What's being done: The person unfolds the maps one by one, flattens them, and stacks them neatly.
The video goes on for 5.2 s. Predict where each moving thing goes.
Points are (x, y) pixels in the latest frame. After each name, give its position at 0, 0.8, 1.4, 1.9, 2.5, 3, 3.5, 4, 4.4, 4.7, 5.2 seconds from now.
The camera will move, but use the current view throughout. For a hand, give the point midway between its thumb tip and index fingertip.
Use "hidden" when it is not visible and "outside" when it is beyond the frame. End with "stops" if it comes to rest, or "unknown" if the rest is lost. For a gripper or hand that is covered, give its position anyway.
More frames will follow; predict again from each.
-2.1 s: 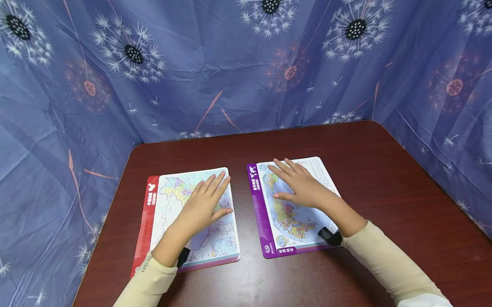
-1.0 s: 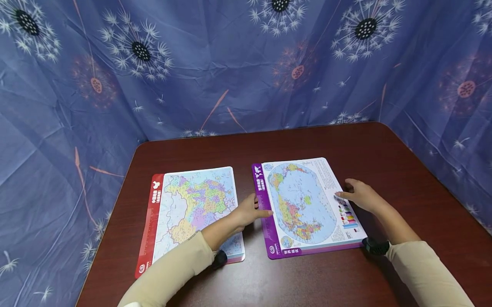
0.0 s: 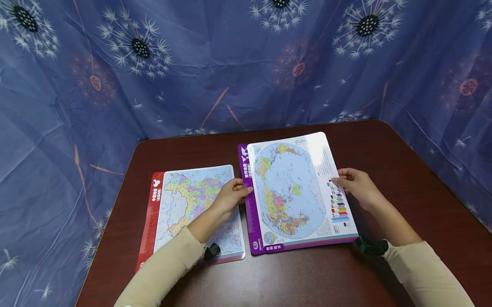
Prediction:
purple-edged folding world map: (296, 192) (253, 190) (249, 194) (252, 196) (267, 179) (278, 178) (277, 160) (269, 159) (268, 163) stops
left hand: (254, 185) (211, 187) (205, 190) (198, 188) (162, 186) (144, 184) (154, 160) (162, 147) (164, 155) (168, 157) (196, 195)
right hand: (338, 177) (305, 179) (299, 182) (305, 176) (374, 157) (418, 158) (404, 139) (382, 124) (371, 127) (362, 128) (324, 175)

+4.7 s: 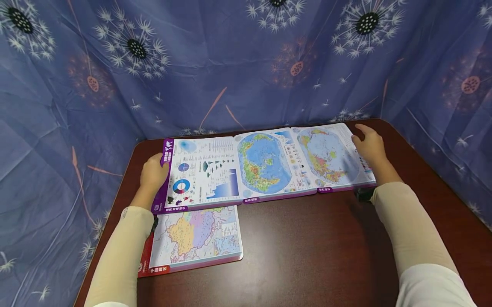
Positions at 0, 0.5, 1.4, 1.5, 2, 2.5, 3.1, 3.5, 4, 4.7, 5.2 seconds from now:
purple-edged folding world map: (267, 165) (264, 165) (258, 153) (254, 153) (255, 159) (257, 152) stops
red-edged folding China map: (192, 228) (192, 228) (192, 228) (192, 228) (192, 228) (184, 225) (188, 237) (188, 251) (184, 255) (205, 217) (222, 194)
left hand: (166, 158) (193, 196) (197, 192) (196, 192) (185, 189) (150, 196) (151, 211) (148, 222) (146, 224) (160, 195) (175, 182)
right hand: (361, 128) (323, 175) (316, 175) stops

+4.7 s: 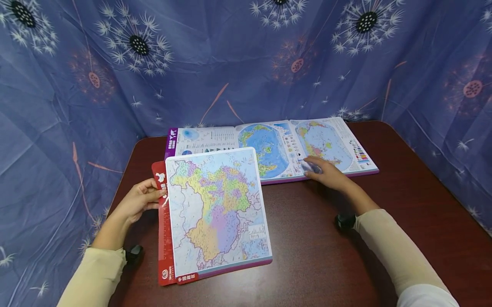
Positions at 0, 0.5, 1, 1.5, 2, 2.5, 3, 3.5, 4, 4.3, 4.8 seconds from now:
red-edged folding China map: (212, 213) (228, 191) (238, 182) (241, 171) (238, 176) (239, 175) (253, 174) (270, 167) (279, 162) (278, 167) (278, 170)
left hand: (165, 193) (180, 179) (193, 173) (200, 181) (195, 181) (196, 180) (186, 181) (164, 184) (149, 186) stops
right hand: (308, 167) (282, 186) (292, 183) (296, 175) (292, 180) (297, 172) (320, 163) (367, 156) (401, 157) (408, 159) (408, 161)

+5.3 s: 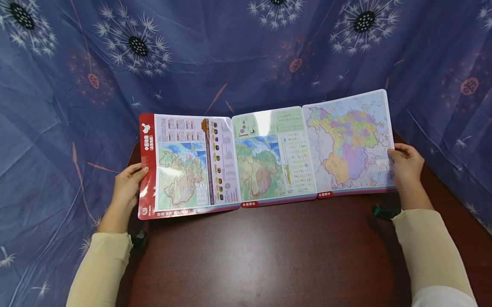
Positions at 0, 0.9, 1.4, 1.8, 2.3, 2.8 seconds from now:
left hand: (151, 165) (159, 151) (164, 153) (167, 160) (175, 168) unknown
right hand: (397, 146) (378, 132) (374, 135) (372, 140) (357, 139) unknown

